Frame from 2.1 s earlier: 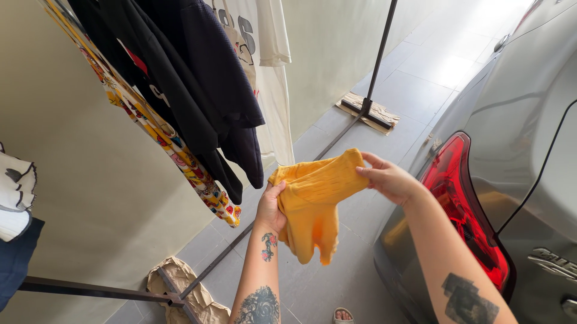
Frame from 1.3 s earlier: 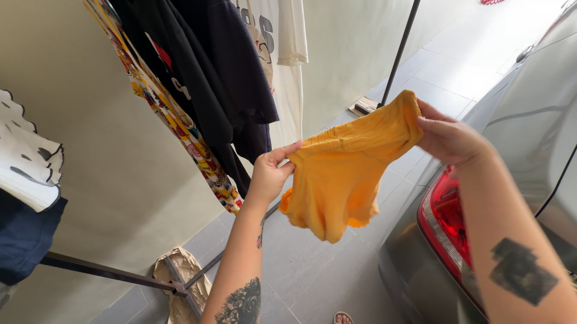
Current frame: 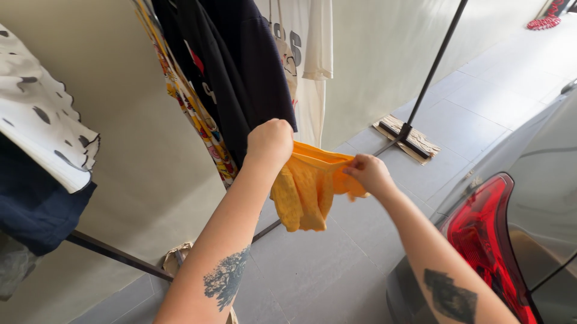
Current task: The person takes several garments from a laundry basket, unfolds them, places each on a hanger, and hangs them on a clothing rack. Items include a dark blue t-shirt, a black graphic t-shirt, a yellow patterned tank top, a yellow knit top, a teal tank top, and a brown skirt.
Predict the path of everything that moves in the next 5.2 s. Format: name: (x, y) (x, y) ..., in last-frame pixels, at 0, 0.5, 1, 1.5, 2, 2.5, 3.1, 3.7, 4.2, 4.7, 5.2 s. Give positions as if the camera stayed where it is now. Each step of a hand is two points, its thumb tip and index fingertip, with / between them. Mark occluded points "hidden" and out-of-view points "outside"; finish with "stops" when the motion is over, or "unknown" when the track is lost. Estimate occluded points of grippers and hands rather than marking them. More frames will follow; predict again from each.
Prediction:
yellow knit top: (311, 183) (325, 161) (325, 196) (371, 137) (368, 96) (354, 82) (353, 85) (369, 111) (395, 128) (325, 147) (324, 164)
green plastic hanger: hidden hidden hidden hidden hidden hidden outside (414, 55) (465, 56) (385, 70) (356, 69)
left hand: (282, 136)/(284, 139) (261, 126)/(264, 99) (279, 168)/(287, 150) (318, 84)/(326, 68) (361, 39)/(364, 35) (359, 36)/(365, 32) (349, 41)/(363, 32) (345, 72)/(373, 54) (376, 48)/(365, 50) (308, 68)/(306, 68) (282, 67)/(279, 68)
right hand: (345, 170)/(350, 167) (394, 125)/(376, 115) (390, 166)/(378, 149) (436, 91)/(414, 86) (391, 18)/(391, 21) outside outside (476, 94)/(457, 73) (512, 115)/(525, 106) (436, 169)/(434, 158) (470, 160)/(457, 138)

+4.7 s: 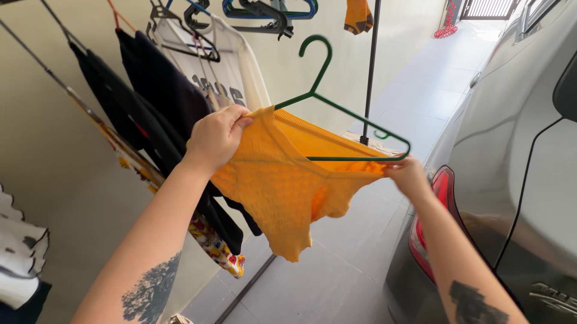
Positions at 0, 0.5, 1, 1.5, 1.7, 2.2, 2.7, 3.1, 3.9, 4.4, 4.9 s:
yellow knit top: (284, 180) (288, 196) (281, 193) (298, 198) (305, 187) (307, 184) (258, 204) (148, 167) (135, 156) stops
green plastic hanger: (314, 110) (290, 114) (296, 124) (298, 120) (308, 104) (296, 111) (170, 108) (33, 37) outside hidden hidden
left hand: (250, 118)/(249, 117) (227, 122)/(224, 123) (229, 128)/(228, 127) (229, 130)/(227, 130) (219, 122)/(226, 117) (232, 127)/(233, 122) (129, 132)/(123, 116) (71, 105)/(18, 68) (68, 99)/(36, 69) (188, 165)/(196, 159) (108, 261)/(117, 249)
right hand: (386, 170)/(382, 161) (406, 161)/(392, 145) (377, 156)/(374, 149) (369, 141)/(369, 138) (388, 118)/(387, 112) (372, 132)/(368, 117) (249, 126)/(251, 129) (80, 59)/(90, 65) (103, 66)/(110, 67) (263, 138)/(256, 138) (191, 191)/(184, 194)

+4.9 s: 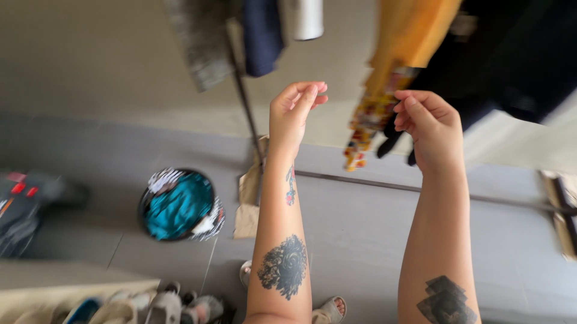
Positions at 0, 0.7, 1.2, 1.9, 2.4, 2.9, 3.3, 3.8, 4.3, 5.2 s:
teal tank top: (179, 207) (179, 207) (204, 230) (178, 231) (204, 159) (283, 203) (350, 211) (381, 211) (396, 216) (402, 206)
left hand: (313, 88)/(321, 86) (66, 227)/(68, 217) (130, 265)/(127, 261) (166, 266)/(162, 260) (181, 179)/(192, 168) (300, 131)/(305, 149) (340, 180)/(334, 144) (400, 145)/(406, 150) (416, 155)/(417, 157) (387, 209)/(396, 190)
right hand: (410, 97)/(400, 94) (183, 175)/(179, 177) (205, 258)/(204, 259) (189, 203)/(188, 207) (212, 102)/(205, 98) (309, 173)/(316, 174) (386, 143)/(382, 139) (410, 188)/(409, 186) (426, 196)/(436, 180) (461, 158)/(450, 141)

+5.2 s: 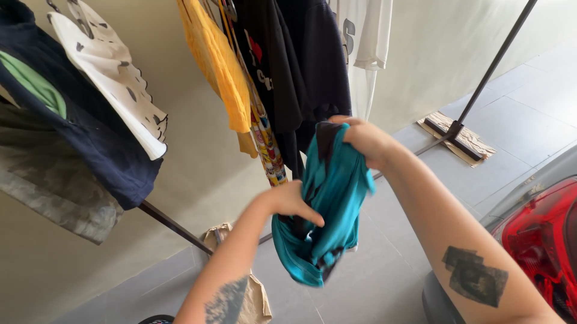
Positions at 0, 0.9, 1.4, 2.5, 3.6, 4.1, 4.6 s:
teal tank top: (326, 202) (314, 194) (351, 212) (366, 207) (397, 199) (409, 180) (398, 141)
left hand: (321, 212)/(318, 192) (289, 133)/(310, 138) (354, 199)/(340, 177) (360, 142)/(345, 140) (341, 148)/(346, 146) (359, 117)/(364, 110) (370, 52)/(378, 52)
right hand: (333, 145)/(322, 137) (342, 190)/(330, 178) (340, 133)/(332, 139) (373, 136)/(366, 148) (467, 136)/(470, 137) (487, 117)/(476, 101) (445, 57)/(441, 57)

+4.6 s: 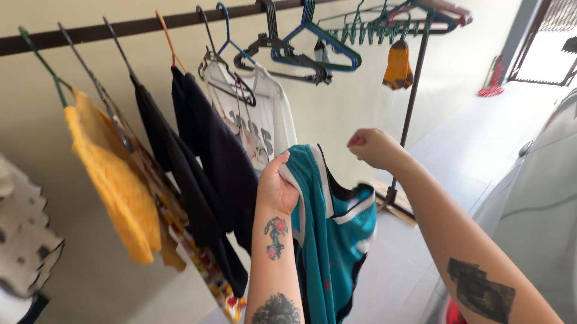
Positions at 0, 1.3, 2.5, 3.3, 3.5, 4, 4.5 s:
teal tank top: (326, 234) (293, 178) (306, 195) (385, 275) (361, 272) (358, 267) (349, 252)
blue plastic hanger: (320, 38) (312, 28) (398, 149) (437, 152) (434, 156) (371, 167) (347, 159)
left hand: (285, 150)/(294, 147) (274, 132)/(281, 130) (292, 132)/(300, 131) (341, 150)/(328, 146) (326, 150)/(314, 146) (291, 166)/(297, 154) (282, 163)/(287, 151)
right hand: (354, 147)/(352, 146) (320, 41)/(324, 41) (457, 172)/(450, 158) (419, 214)/(426, 212) (400, 235)/(403, 235) (454, 201)/(444, 187) (414, 173)/(411, 170)

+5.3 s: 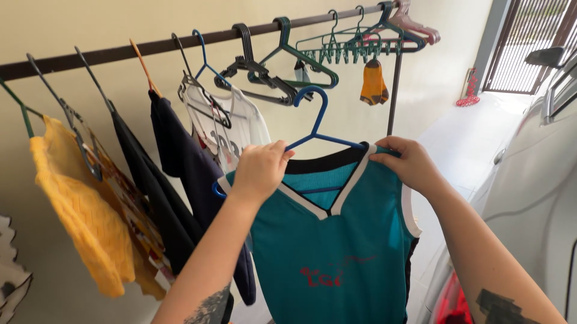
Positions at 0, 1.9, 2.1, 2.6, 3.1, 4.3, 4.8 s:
teal tank top: (329, 243) (248, 185) (229, 208) (229, 208) hidden hidden hidden
blue plastic hanger: (315, 144) (147, 69) (183, 128) hidden hidden hidden hidden
white graphic t-shirt on hanger: (242, 126) (235, 183) (197, 166) hidden hidden hidden hidden
left hand: (291, 153)/(285, 148) (191, 93)/(165, 65) (162, 101)/(133, 74) unknown
right hand: (375, 158)/(375, 153) (167, 106)/(173, 107) (152, 108)/(159, 83) (110, 139)/(127, 119) outside outside outside

